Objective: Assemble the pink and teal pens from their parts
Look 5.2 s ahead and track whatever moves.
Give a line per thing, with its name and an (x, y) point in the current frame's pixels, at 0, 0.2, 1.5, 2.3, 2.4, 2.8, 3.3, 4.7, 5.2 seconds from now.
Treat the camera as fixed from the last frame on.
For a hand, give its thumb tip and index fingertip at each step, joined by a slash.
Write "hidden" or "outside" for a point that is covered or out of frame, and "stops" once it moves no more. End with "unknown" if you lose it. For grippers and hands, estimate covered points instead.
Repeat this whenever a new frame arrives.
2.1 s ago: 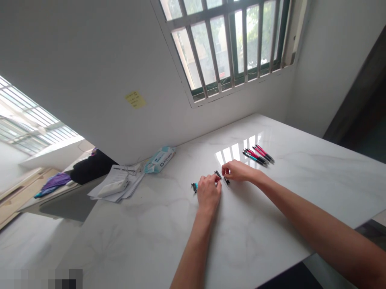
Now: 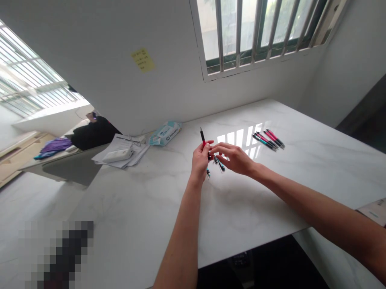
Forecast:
pink pen barrel: (206, 147) (220, 146) (222, 149) (220, 151) (220, 150) (219, 149) (229, 151) (224, 153) (224, 153)
black pen grip section: (203, 136) (225, 143) (228, 144) (223, 144) (224, 143) (222, 142) (235, 143) (225, 142) (225, 142)
left hand: (210, 143)/(214, 143) (222, 147)/(222, 151) (222, 149)/(224, 158) (221, 148)/(223, 156) (221, 148)/(223, 156) (220, 147)/(222, 154) (229, 154)/(232, 158) (234, 157)/(224, 159) (235, 157)/(224, 159)
right hand: (217, 156)/(212, 157) (224, 139)/(235, 148) (228, 134)/(238, 144) (232, 133)/(230, 134) (232, 137)/(232, 137) (233, 147)/(233, 145) (224, 143)/(236, 152) (227, 147)/(221, 138) (225, 148)/(220, 139)

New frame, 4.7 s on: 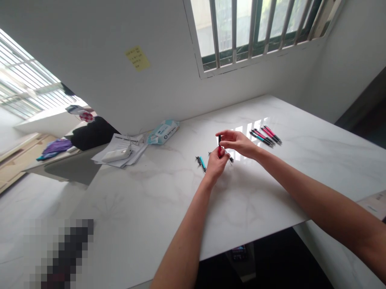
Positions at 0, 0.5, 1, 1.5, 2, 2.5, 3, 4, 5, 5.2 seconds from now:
pink pen barrel: (220, 150) (220, 151) (223, 154) (217, 149) (215, 149) (214, 150) (215, 150) (210, 149) (202, 149) (207, 149)
black pen grip section: (220, 140) (220, 140) (235, 118) (235, 134) (234, 146) stops
thin pen refill: hidden hidden (228, 139) (217, 138) (215, 138) (214, 138) (215, 138) (225, 132) (239, 145) (241, 147)
left hand: (230, 155)/(220, 156) (231, 154)/(219, 156) (235, 159)/(223, 159) (230, 152)/(218, 156) (227, 152)/(216, 156) (227, 152)/(215, 156) (228, 153)/(216, 155) (219, 149)/(216, 151) (213, 146)/(210, 145) (217, 148)/(215, 148)
right hand: (222, 144)/(216, 136) (220, 145)/(215, 137) (234, 122)/(233, 116) (234, 138)/(234, 131) (238, 151)/(229, 139) (239, 151)/(227, 138) (236, 150)/(227, 140) (223, 134)/(224, 135) (238, 143)/(238, 142) (239, 142)/(239, 143)

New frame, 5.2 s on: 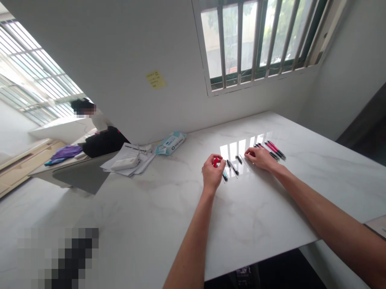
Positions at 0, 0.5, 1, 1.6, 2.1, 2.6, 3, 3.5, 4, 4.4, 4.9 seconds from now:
pink pen barrel: (215, 161) (221, 165) (229, 161) (233, 152) (234, 153) (222, 153) (225, 155) (233, 153) (236, 152) (242, 139) (251, 150)
left hand: (224, 161)/(223, 160) (228, 165)/(228, 164) (232, 163)/(233, 163) (234, 157)/(232, 155) (237, 156)/(236, 153) (226, 154)/(226, 150) (229, 153)/(223, 150) (228, 155)/(225, 155) (233, 156)/(229, 156) (231, 156)/(226, 156) (229, 157)/(230, 155)
right hand: (245, 155)/(244, 156) (243, 157)/(242, 158) (243, 157)/(240, 158) (243, 155)/(240, 156) (242, 155)/(240, 155) (244, 152)/(240, 152) (232, 158)/(235, 159) (237, 150)/(237, 149) (242, 146)/(237, 145) (250, 139)/(251, 141) (252, 155)/(252, 154)

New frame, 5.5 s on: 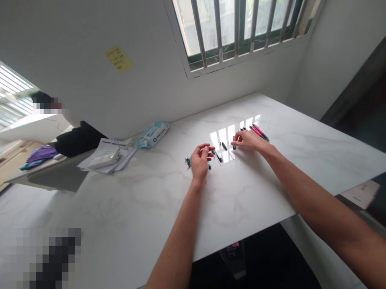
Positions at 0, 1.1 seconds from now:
left hand: (209, 147)/(210, 146) (218, 148)/(219, 149)
right hand: (234, 144)/(236, 144) (229, 143)/(227, 144)

